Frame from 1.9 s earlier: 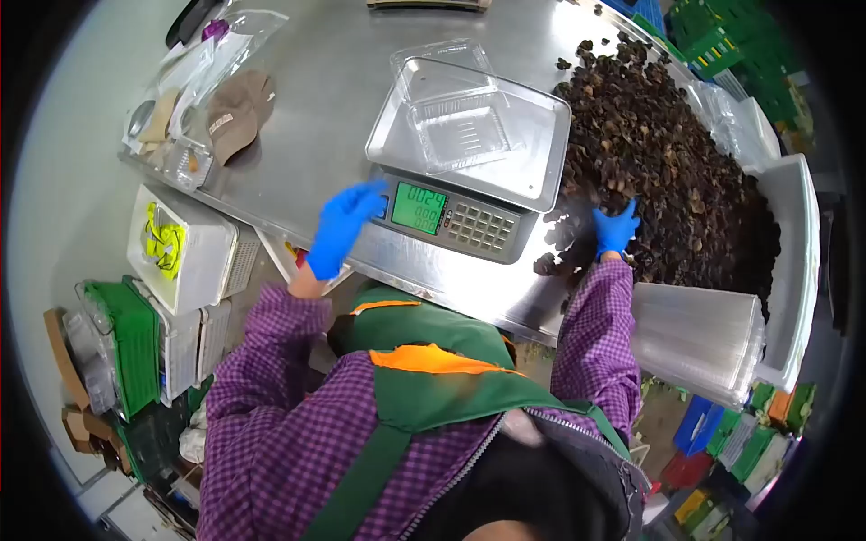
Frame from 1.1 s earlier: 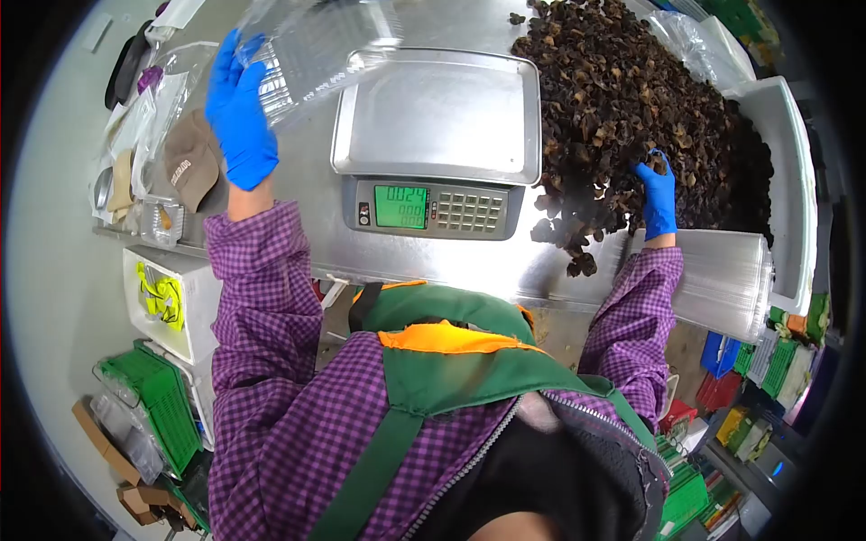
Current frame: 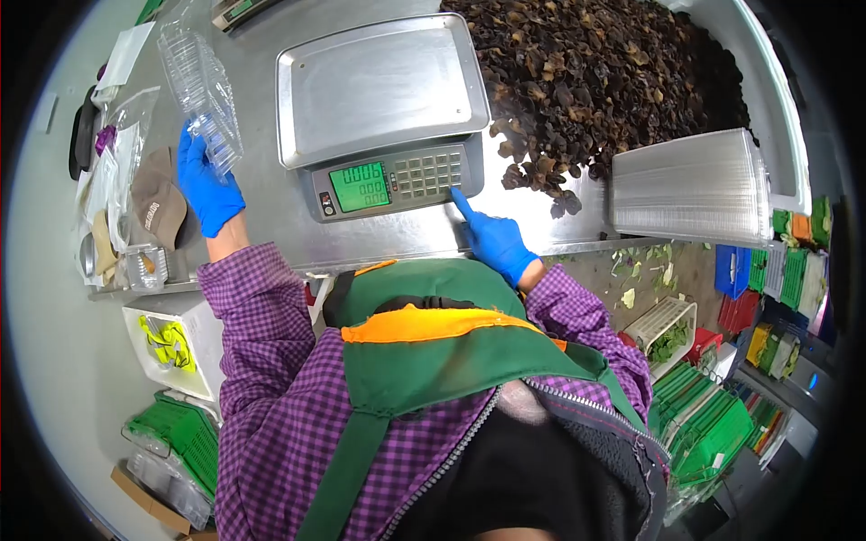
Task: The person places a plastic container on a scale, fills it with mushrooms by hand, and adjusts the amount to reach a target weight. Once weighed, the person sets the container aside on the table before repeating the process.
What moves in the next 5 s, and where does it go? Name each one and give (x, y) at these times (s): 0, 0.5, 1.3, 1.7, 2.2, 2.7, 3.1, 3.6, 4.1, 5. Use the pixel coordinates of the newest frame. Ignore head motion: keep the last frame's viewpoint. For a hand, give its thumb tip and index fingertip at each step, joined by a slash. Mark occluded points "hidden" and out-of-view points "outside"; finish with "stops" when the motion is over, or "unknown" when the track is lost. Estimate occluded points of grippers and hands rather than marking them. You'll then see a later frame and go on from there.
clear plastic clamshell container: (200, 92) (226, 80) (323, 64) (381, 77) (381, 71) (381, 71) (381, 71) (381, 71) (381, 71) (389, 75)
handful of dark mushrooms: hidden hidden hidden (528, 93) (572, 47) (366, 88) (384, 78) stops
left hand: (202, 136)/(198, 117) (210, 132)/(201, 114) (269, 94)/(255, 73) (320, 92)/(303, 65) (288, 113)/(274, 93) (356, 122)/(313, 74) (313, 119)/(292, 88) (340, 106)/(317, 73) (298, 104)/(287, 80) (317, 37)/(328, 36)
right hand: (467, 230)/(456, 192) (465, 230)/(462, 185) (526, 103)/(560, 54) (526, 84)/(535, 62) (552, 66)/(551, 41) (387, 97)/(345, 58) (535, 141)/(532, 117) (434, 74)/(428, 52) (521, 125)/(522, 100) (532, 114)/(529, 81)

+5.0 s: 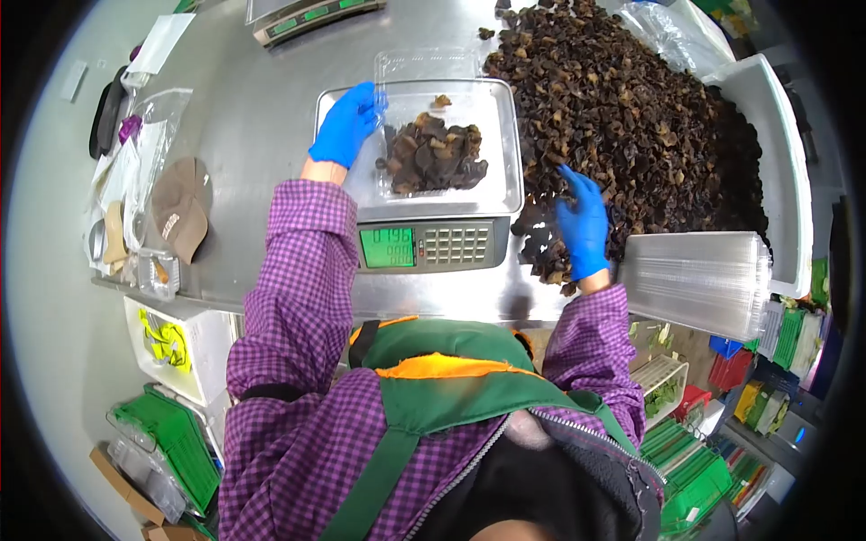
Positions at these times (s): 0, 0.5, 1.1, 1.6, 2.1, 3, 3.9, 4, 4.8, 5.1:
clear plastic clamshell container: (430, 138) (432, 137) (430, 159) (428, 154) (428, 154) (234, 93) (240, 122) stops
clear plastic clamshell container: hidden hidden hidden hidden (760, 294) (437, 145) stops
handful of dark mushrooms: (433, 156) (433, 156) (433, 156) (433, 156) (433, 156) (231, 92) (237, 123) stops
handful of dark mushrooms: hidden hidden hidden hidden hidden hidden (575, 137) (531, 119) (440, 158) (440, 158)
left hand: (365, 87)/(376, 85) (364, 90)/(375, 85) (386, 196)/(371, 149) (382, 191)/(369, 153) (326, 156)/(323, 133) (216, 123)/(231, 112) (409, 156)/(398, 111) (414, 154)/(400, 111) (324, 168)/(319, 147) (397, 196)/(370, 153)
right hand: (562, 201)/(565, 169) (509, 160)/(507, 128) (489, 178)/(486, 164) (747, 268)/(771, 253) (764, 298)/(765, 291) (540, 163)/(561, 120) (553, 149)/(568, 124) (507, 129)/(529, 97) (608, 209)/(608, 203) (620, 197)/(624, 182)

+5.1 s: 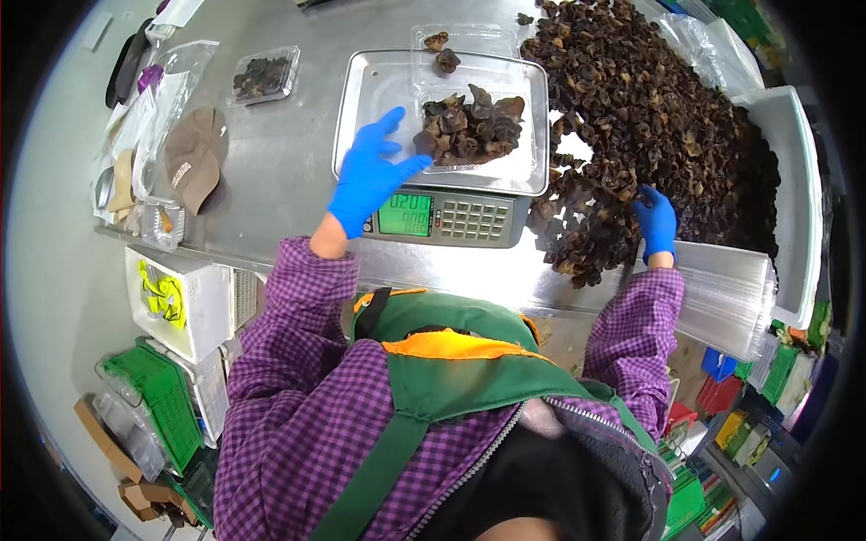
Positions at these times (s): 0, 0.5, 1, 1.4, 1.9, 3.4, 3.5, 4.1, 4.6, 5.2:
clear plastic clamshell container: (467, 108) (467, 108) (467, 108) (467, 108) (467, 108) (467, 108) (467, 108) (467, 108) (345, 86) (225, 121)
clear plastic clamshell container: hidden hidden hidden hidden hidden hidden (765, 305) (765, 320) (780, 320) (512, 96)
handful of dark mushrooms: (470, 128) (470, 128) (470, 128) (470, 128) (470, 128) (470, 128) (470, 128) (470, 128) (343, 84) (222, 120)
left hand: (423, 159)/(401, 114) (412, 148)/(405, 128) (448, 56)/(441, 39) (456, 46)/(462, 21) (514, 54)/(521, 36) (361, 114)/(358, 96) (359, 113)/(353, 90) (402, 67)/(397, 47) (296, 108)/(300, 100) (400, 86)/(382, 54)
right hand: (641, 197)/(646, 183) (443, 61)/(428, 44) (472, 61)/(456, 30) (604, 112)/(595, 98) (592, 106)/(578, 100) (762, 279)/(783, 265) (754, 301)/(769, 285) (771, 322)/(769, 311) (783, 332)/(791, 322) (517, 174)/(510, 145)

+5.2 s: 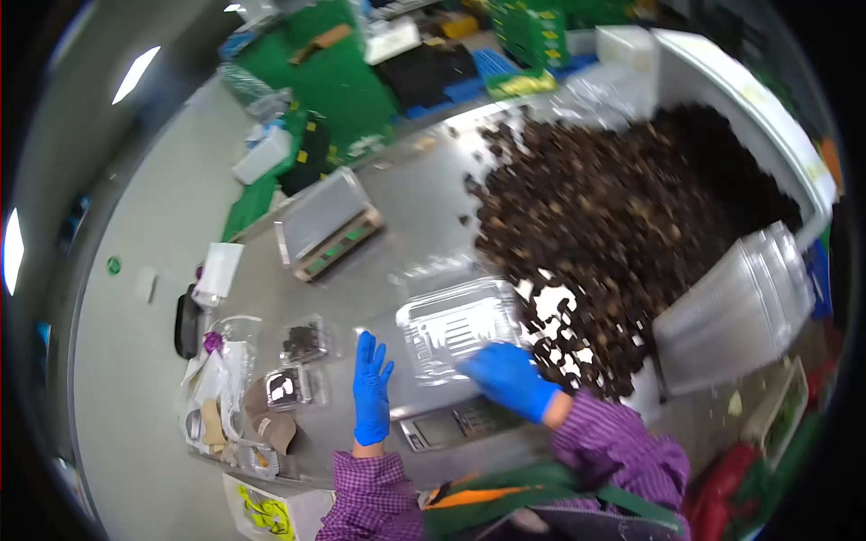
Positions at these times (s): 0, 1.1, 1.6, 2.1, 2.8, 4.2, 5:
clear plastic clamshell container: (453, 322) (442, 345) stops
handful of dark mushrooms: hidden (595, 255) (438, 356) (447, 358) stops
single brown mushroom piece: hidden hidden (451, 457) (451, 457) (451, 457) (473, 453) hidden
left hand: (374, 361)/(360, 337) (420, 385)/(399, 356) (427, 391)/(403, 356) (390, 381)/(391, 362) (446, 383)/(437, 353) (364, 361)/(362, 346) (363, 361)/(361, 346)
right hand: (478, 378)/(458, 365) (581, 268)/(578, 255) (434, 380)/(429, 332) (593, 325)/(592, 313) (465, 324)/(460, 311) (500, 456)/(483, 457) (565, 370)/(554, 357)

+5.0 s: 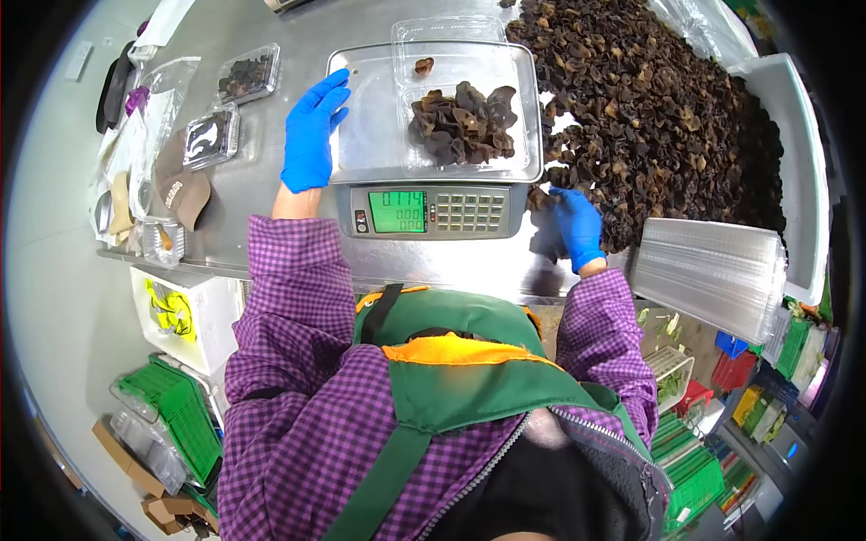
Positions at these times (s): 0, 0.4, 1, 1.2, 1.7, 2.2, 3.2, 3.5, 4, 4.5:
clear plastic clamshell container: (455, 105) (455, 105) (460, 109) (460, 129) (455, 121) (455, 121) (257, 54) (215, 81) stops
clear plastic clamshell container: hidden hidden hidden hidden hidden (776, 283) (584, 102) (451, 104) stops
handful of dark mushrooms: (463, 124) (463, 124) (463, 124) (463, 124) (463, 124) (463, 124) (252, 53) (213, 79) stops
handful of dark mushrooms: hidden hidden hidden hidden hidden hidden hidden hidden (579, 105) (458, 98)
left hand: (338, 92)/(338, 75) (363, 73)/(363, 57) (393, 60)/(394, 35) (408, 135)/(385, 89) (384, 152)/(375, 122) (360, 106)/(360, 85) (245, 89)/(248, 83) (322, 83)/(302, 66) (411, 116)/(396, 76) (422, 124)/(410, 76)
right hand: (560, 206)/(556, 186) (596, 172)/(602, 164) (546, 139)/(551, 118) (532, 149)/(526, 143) (622, 170)/(638, 143) (767, 284)/(770, 271) (587, 162)/(588, 137) (550, 124)/(574, 89) (574, 111)/(584, 98) (453, 116)/(465, 72)

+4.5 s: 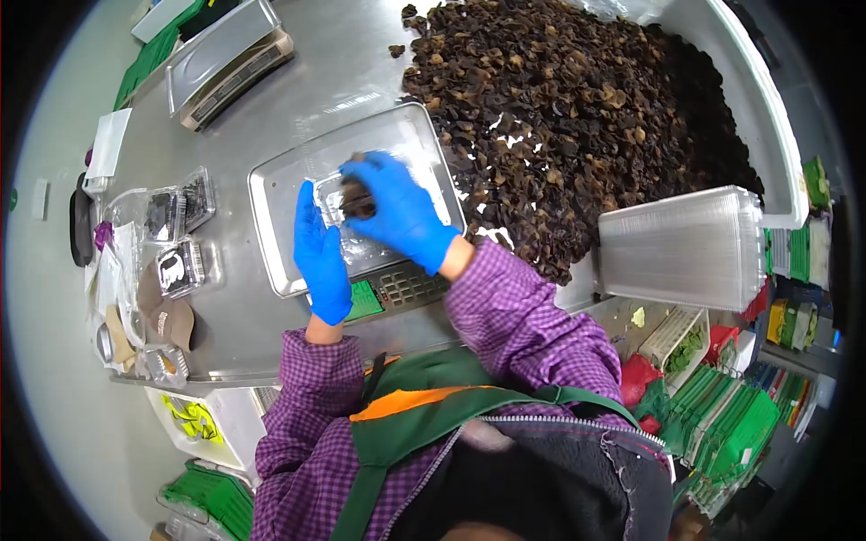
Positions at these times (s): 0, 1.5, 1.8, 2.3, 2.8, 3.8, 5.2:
clear plastic clamshell container: (359, 200) (359, 200) (359, 200) (359, 200) (359, 200) (359, 200) (168, 154)
handful of dark mushrooms: (357, 193) (359, 213) (359, 213) (359, 213) (359, 213) (359, 213) (165, 153)
left hand: (334, 231)/(309, 189) (255, 226)/(239, 207) (257, 229)/(248, 209) (242, 241)/(236, 222) (262, 192)/(263, 176) (272, 250)/(270, 225) (169, 176)/(156, 169)
right hand: (359, 213)/(354, 168) (491, 137)/(462, 134) (425, 147)/(398, 147) (502, 235)/(498, 220) (527, 210)/(530, 194) (695, 215)/(715, 186) (395, 257)/(374, 230)

